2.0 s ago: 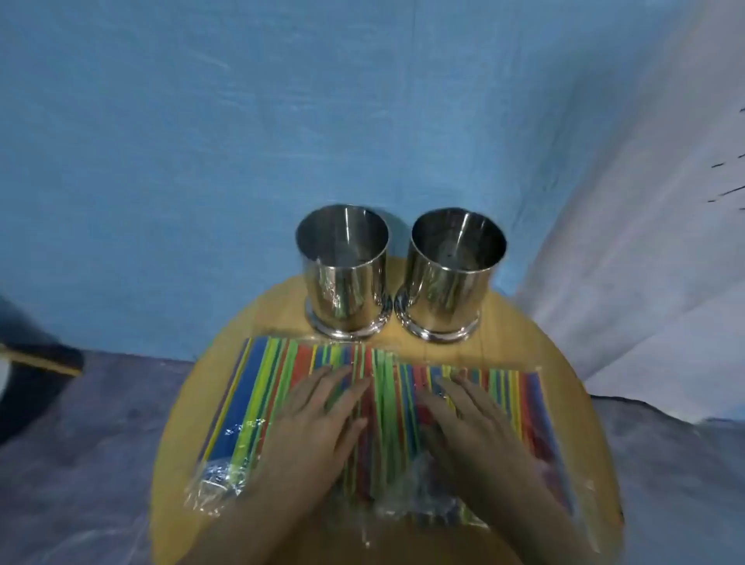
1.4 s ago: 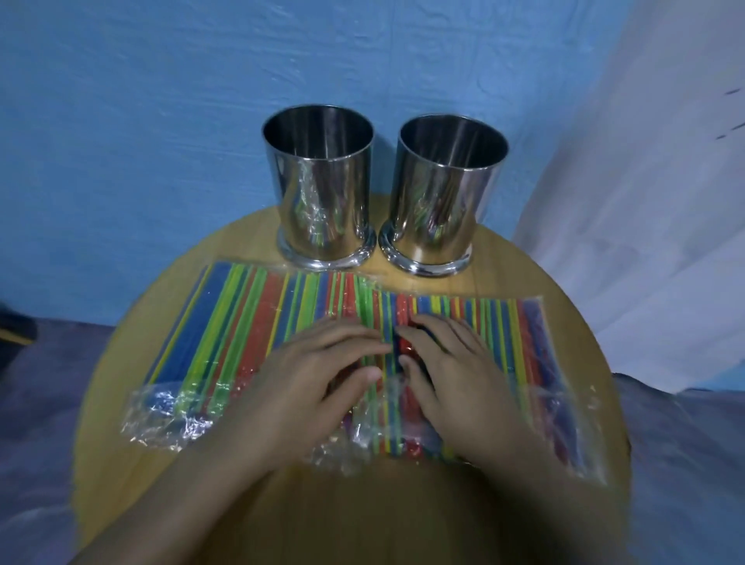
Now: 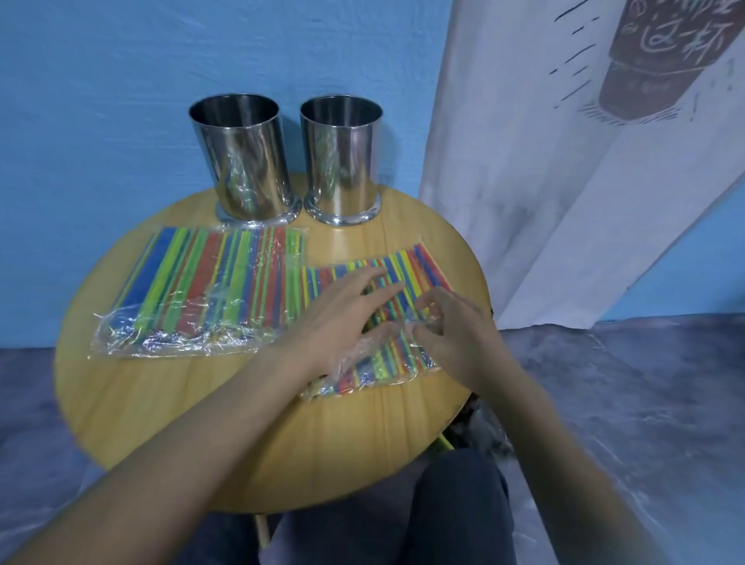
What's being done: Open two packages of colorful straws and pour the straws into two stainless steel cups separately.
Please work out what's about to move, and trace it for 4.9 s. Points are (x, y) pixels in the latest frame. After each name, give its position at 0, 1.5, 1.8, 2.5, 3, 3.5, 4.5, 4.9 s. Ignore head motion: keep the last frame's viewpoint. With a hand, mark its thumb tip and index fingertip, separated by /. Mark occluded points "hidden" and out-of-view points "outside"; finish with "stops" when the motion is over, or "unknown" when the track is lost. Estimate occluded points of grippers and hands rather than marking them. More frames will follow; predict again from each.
bundle of colorful straws: (378, 312) (392, 314) (393, 310) (387, 307) (387, 307) (385, 300) (390, 300) (393, 301)
clear plastic bag: (378, 324) (391, 346) (391, 341) (390, 330) (386, 333) (389, 327) (398, 333) (396, 328)
left hand: (405, 325)/(402, 282) (401, 369)/(402, 327) (405, 386)/(402, 319) (395, 400)/(385, 385) (382, 365)/(385, 364) (373, 358)/(379, 350) (313, 371)/(348, 338) (332, 373)/(350, 351)
right hand: (411, 321)/(417, 306) (440, 393)/(441, 389) (435, 420)/(436, 423) (431, 410)/(414, 383) (432, 414)/(432, 408) (436, 383)/(437, 386) (447, 396)/(460, 428) (471, 421)/(464, 409)

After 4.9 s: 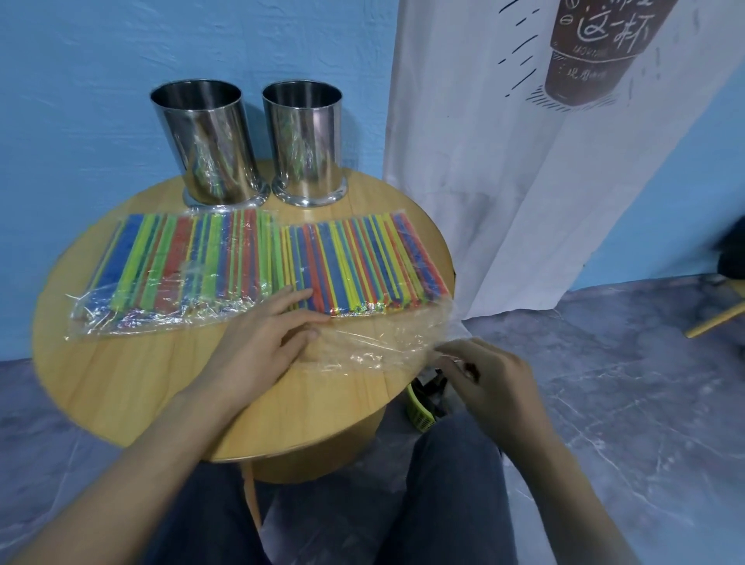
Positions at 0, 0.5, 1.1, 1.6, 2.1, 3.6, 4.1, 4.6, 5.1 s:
bundle of colorful straws: (363, 263) (358, 262) (334, 283) (321, 274) (323, 258) (322, 260) (322, 266) (291, 264) (307, 253)
clear plastic bag: (368, 291) (363, 280) (341, 279) (308, 240) (317, 222) (315, 228) (308, 238) (286, 244) (300, 245)
left hand: (312, 333)/(327, 314) (303, 312)/(320, 309) (329, 317)/(329, 260) (295, 244)/(304, 240) (209, 129)/(286, 152) (311, 246)/(271, 207) (327, 314)/(317, 281) (317, 287)/(314, 272) (336, 285)/(307, 243)
right hand: (439, 362)/(433, 352) (440, 330)/(432, 313) (346, 282)/(337, 297) (345, 331)/(349, 245) (322, 271)/(331, 248) (344, 244)/(339, 222) (316, 280)/(323, 246) (332, 278)/(308, 266) (347, 268)/(328, 258)

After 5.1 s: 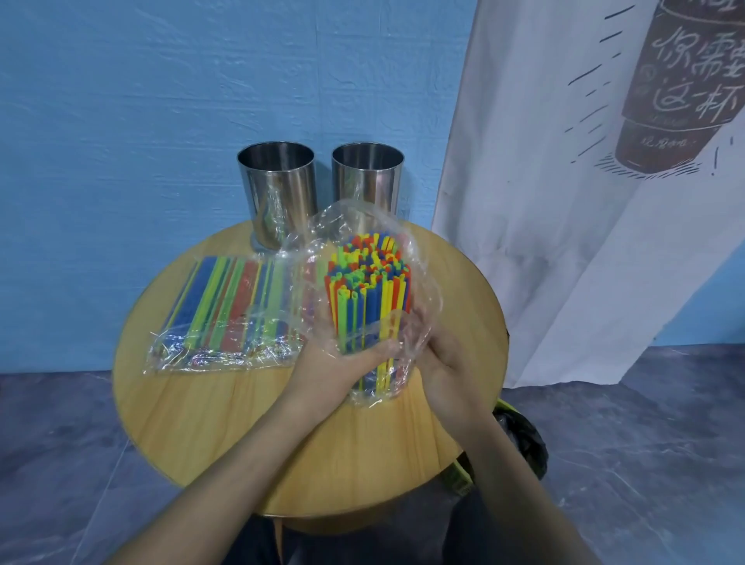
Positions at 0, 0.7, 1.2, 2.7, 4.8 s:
bundle of colorful straws: (368, 310) (377, 328) (371, 323) (402, 162) (361, 89)
clear plastic bag: (363, 303) (374, 331) (370, 355) (392, 189) (390, 135)
left hand: (396, 346)/(369, 301) (402, 372)/(385, 329) (396, 370)/(384, 326) (385, 173)/(404, 180) (367, 85)/(381, 141)
right hand: (406, 329)/(388, 317) (407, 333)/(389, 319) (373, 364)/(385, 319) (411, 153)/(403, 148) (375, 37)/(381, 139)

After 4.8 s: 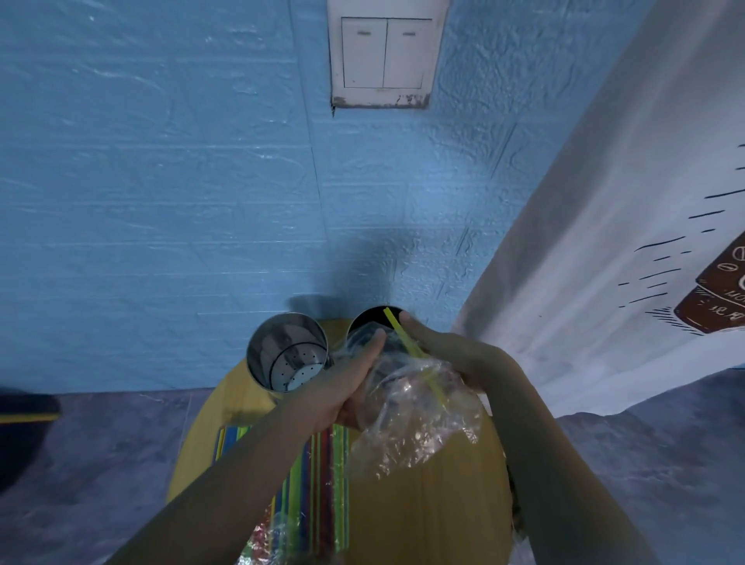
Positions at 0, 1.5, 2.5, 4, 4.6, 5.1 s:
bundle of colorful straws: (378, 332) (387, 353) stops
clear plastic bag: (410, 408) (414, 455) (409, 465) (427, 495) stops
single yellow straw: (414, 354) (403, 372) (384, 381) (364, 297) hidden hidden
left hand: (385, 329)/(399, 371) (351, 361)/(328, 375) (349, 335)/(358, 344) (352, 274)/(358, 282) (388, 325)/(386, 326) (348, 387)/(351, 368)
right hand: (396, 314)/(400, 340) (422, 417)/(428, 371) (442, 461)/(440, 427) (419, 409)/(425, 381) (387, 326)/(377, 323) (385, 386)/(386, 387)

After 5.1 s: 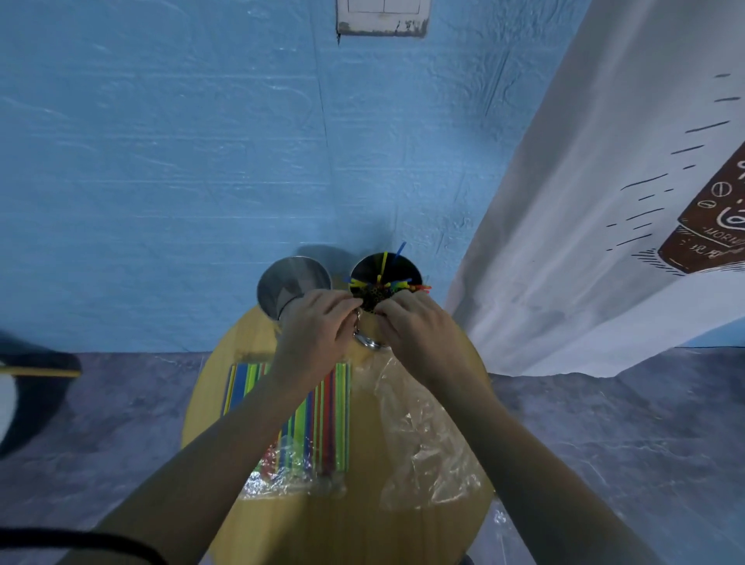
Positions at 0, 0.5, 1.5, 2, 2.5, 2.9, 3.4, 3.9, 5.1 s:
clear plastic bag: (424, 433) (424, 433) (418, 463) outside stops
plastic package of colorful straws: (297, 429) (297, 429) (284, 460) (289, 500) (288, 502) (289, 504) (285, 509) (288, 533) (277, 534)
left hand: (350, 314)/(353, 299) (302, 465)/(298, 426) (295, 479)/(289, 447) (287, 471)/(301, 454) (302, 474)/(322, 456) (304, 476)/(318, 453) (314, 495)/(317, 453) (312, 542)/(319, 491) (242, 518)/(251, 496)
right hand: (384, 312)/(384, 316) (362, 411)/(369, 400) (364, 458)/(363, 424) (330, 491)/(338, 483) (329, 497)/(333, 504) (319, 500)/(333, 501) (325, 511)/(328, 512) outside outside/(331, 507)

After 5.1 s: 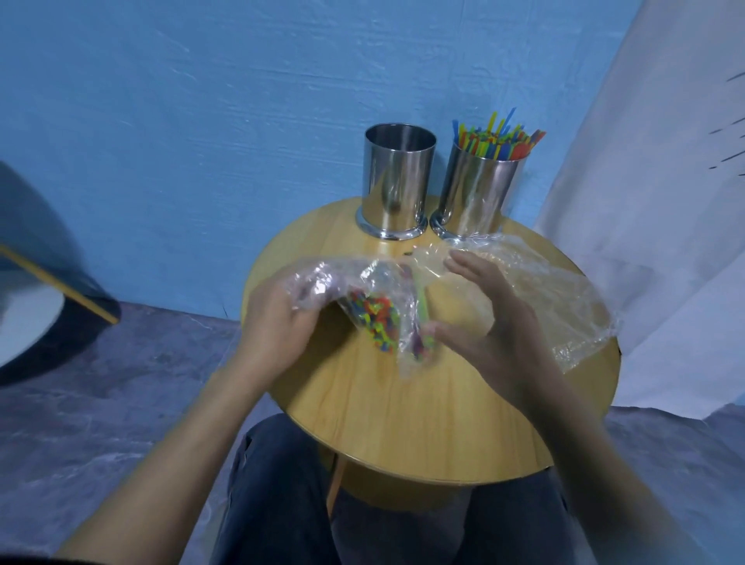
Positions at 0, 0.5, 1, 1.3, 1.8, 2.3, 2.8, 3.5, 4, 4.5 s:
plastic package of colorful straws: (367, 305) (378, 269) (394, 302) (411, 282) (426, 261) (407, 286) (404, 286) (420, 285) (421, 290) (414, 278)
left hand: (329, 279)/(340, 267) (354, 214)/(359, 238) (395, 308)/(361, 258) (404, 290)/(386, 270) (420, 256)/(422, 232) (405, 311)/(398, 279) (432, 315)/(408, 278) (401, 257)/(410, 264) (413, 330)/(413, 282) (420, 323)/(395, 271)
right hand: (423, 331)/(447, 256) (383, 314)/(403, 281) (408, 303)/(407, 281) (411, 271)/(409, 264) (413, 275)/(423, 251) (394, 321)/(404, 296) (420, 305)/(406, 295) (404, 298)/(405, 286) (402, 315)/(410, 323) (390, 310)/(399, 300)

